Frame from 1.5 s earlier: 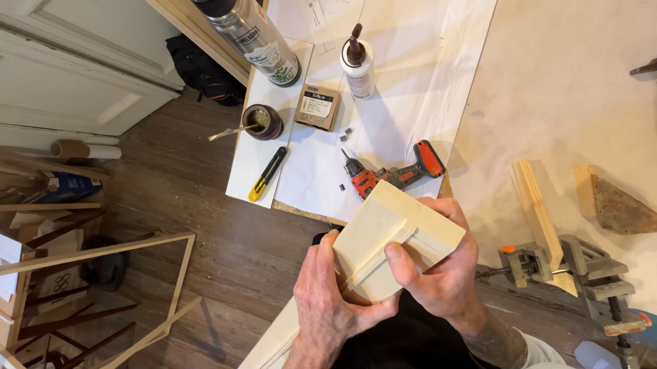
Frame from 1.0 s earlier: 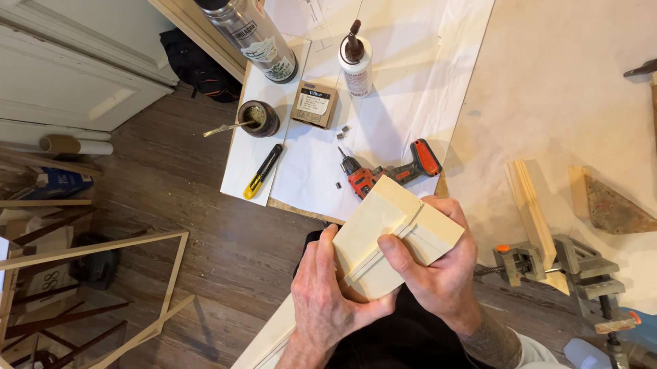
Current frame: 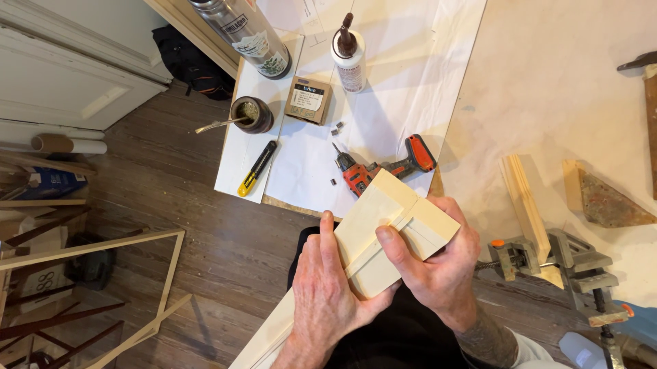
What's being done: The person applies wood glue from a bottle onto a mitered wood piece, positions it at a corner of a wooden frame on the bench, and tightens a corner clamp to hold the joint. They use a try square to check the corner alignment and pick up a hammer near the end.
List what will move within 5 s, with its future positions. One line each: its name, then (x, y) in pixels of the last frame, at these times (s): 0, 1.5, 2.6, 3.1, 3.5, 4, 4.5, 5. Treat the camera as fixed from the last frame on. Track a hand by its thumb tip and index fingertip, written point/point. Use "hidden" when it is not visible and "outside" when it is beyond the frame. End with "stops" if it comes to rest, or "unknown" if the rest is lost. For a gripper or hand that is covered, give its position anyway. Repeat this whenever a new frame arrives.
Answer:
white glue bottle with brown nozzle: (349, 60) (349, 60) (349, 60) (349, 60) (362, 50) (406, 68) (541, 120) (480, 115)
longer mitered wood strip: (331, 256) (331, 257) (333, 259) (324, 266) (311, 264) (301, 274) (297, 278) (292, 278)
shorter mitered wood strip: (359, 284) (360, 285) (362, 288) (354, 292) (342, 288) (335, 293) (332, 296) (325, 296)
left hand: (391, 279)/(324, 213) (393, 284)/(329, 219) (395, 284)/(331, 222) (388, 287)/(324, 224) (377, 282)/(311, 223) (375, 284)/(309, 221) (378, 286)/(315, 221) (372, 283)/(309, 219)
right hand: (385, 229)/(411, 208) (402, 230)/(429, 199) (464, 248)/(408, 184) (408, 92)/(346, 108) (396, 32)/(369, 34) unknown

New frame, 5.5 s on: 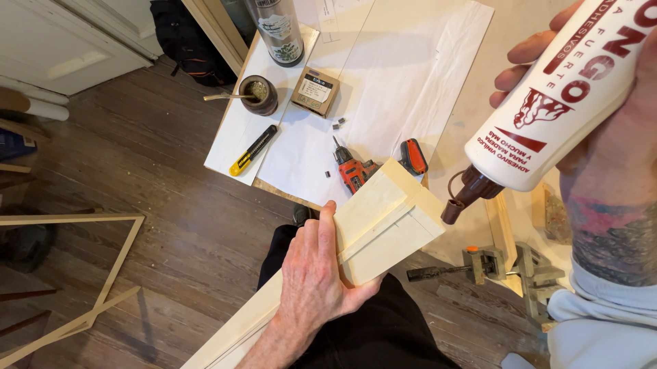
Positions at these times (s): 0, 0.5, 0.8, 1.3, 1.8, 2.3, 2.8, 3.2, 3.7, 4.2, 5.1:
white glue bottle with brown nozzle: (554, 97) (533, 84) (510, 73) (488, 46) (459, 5) (397, 4) (389, 30) stops
longer mitered wood strip: (303, 260) (304, 262) (303, 263) (303, 265) (306, 262) (304, 258) (314, 257) stops
shorter mitered wood strip: (333, 280) (336, 282) (336, 282) (338, 283) (343, 281) (343, 275) (349, 276) stops
left hand: (378, 271)/(326, 204) (384, 274)/(331, 207) (384, 273)/(331, 207) (385, 273)/(334, 205) (387, 272)/(336, 207) (384, 267)/(329, 203) (389, 268)/(331, 203) (393, 268)/(340, 202) stops
right hand: outside/(566, 65) (637, 52)/(547, 49) (618, 38)/(510, 52) outside (423, 13)/outside (370, 58)/(357, 48) (366, 83)/(355, 85) (493, 172)/(443, 166) (484, 179)/(428, 171) (488, 169)/(425, 160) (537, 204)/(421, 182)

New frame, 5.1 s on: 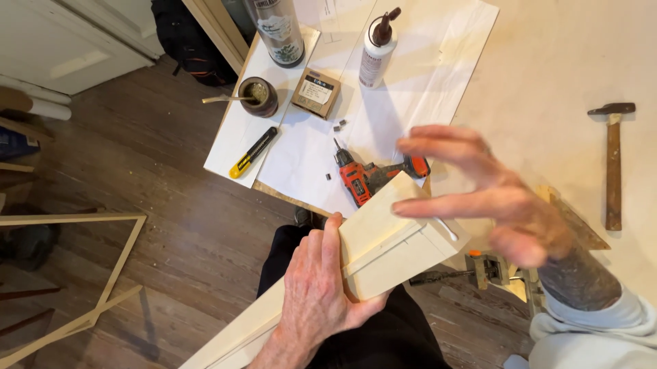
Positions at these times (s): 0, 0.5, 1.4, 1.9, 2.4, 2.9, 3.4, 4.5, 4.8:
right hand: (523, 228)/(410, 197) (553, 224)/(430, 203) (521, 245)/(419, 199) (494, 228)/(404, 179) (562, 229)/(444, 198) (555, 261)/(431, 211) (549, 251)/(438, 209) (548, 245)/(437, 202) (547, 271)/(432, 214)

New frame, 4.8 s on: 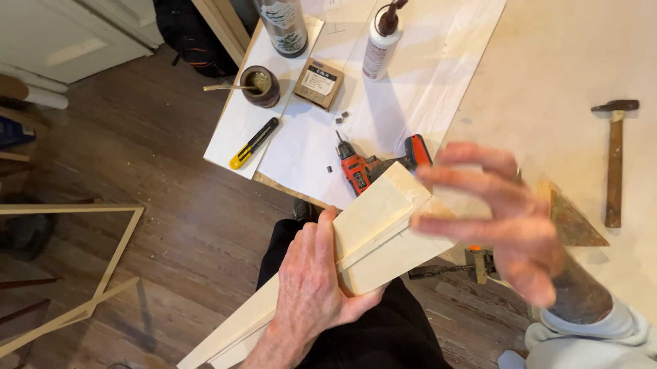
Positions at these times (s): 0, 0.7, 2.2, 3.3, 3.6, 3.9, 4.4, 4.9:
left hand: (383, 275)/(331, 209) (382, 274)/(328, 207) (378, 273)/(325, 207) (375, 264)/(312, 202) (373, 266)/(311, 202) (373, 267)/(312, 203) stops
right hand: (547, 275)/(432, 216) (552, 240)/(443, 204) (569, 264)/(441, 225) (374, 204)/(467, 125) (373, 204)/(461, 126) (374, 203)/(461, 127) (456, 253)/(445, 150) (531, 270)/(416, 175)

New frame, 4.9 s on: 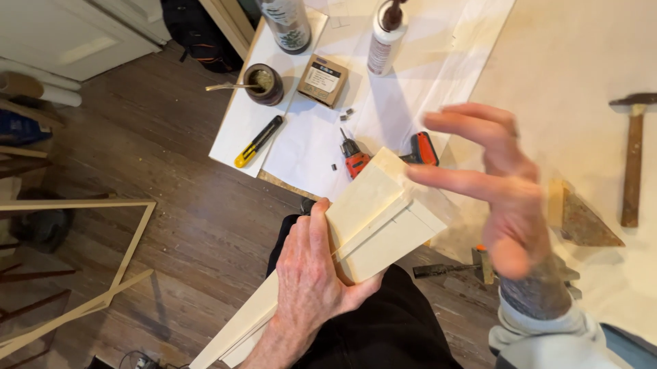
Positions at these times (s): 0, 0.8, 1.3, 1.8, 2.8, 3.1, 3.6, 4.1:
right hand: (535, 277)/(420, 176) (589, 306)/(464, 204) (596, 297)/(453, 197) (563, 274)/(423, 177) (522, 204)/(386, 135) (595, 218)/(436, 160) (591, 273)/(447, 204) (608, 276)/(469, 214)

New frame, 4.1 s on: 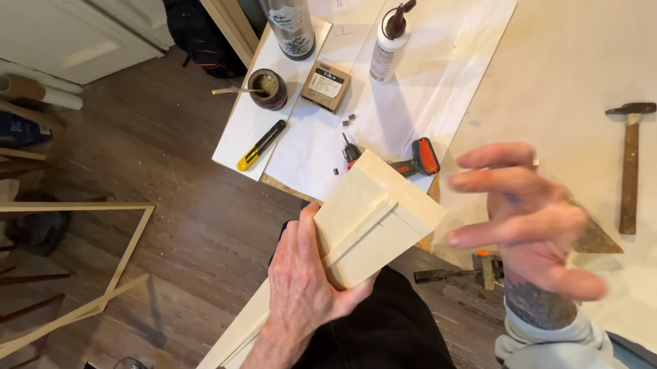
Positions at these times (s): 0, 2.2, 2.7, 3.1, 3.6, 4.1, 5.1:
longer mitered wood strip: (296, 256) outside (200, 292) (298, 315) outside outside (339, 339)
shorter mitered wood strip: (328, 280) outside (232, 302) (331, 322) outside outside outside
left hand: (374, 263)/(314, 203) outside/(40, 311) (253, 303)/(175, 260) (355, 333)/(283, 276) outside outside outside
right hand: (606, 283)/(468, 221) (389, 280)/(380, 260) (420, 348)/(430, 354) outside outside outside outside/(344, 344)

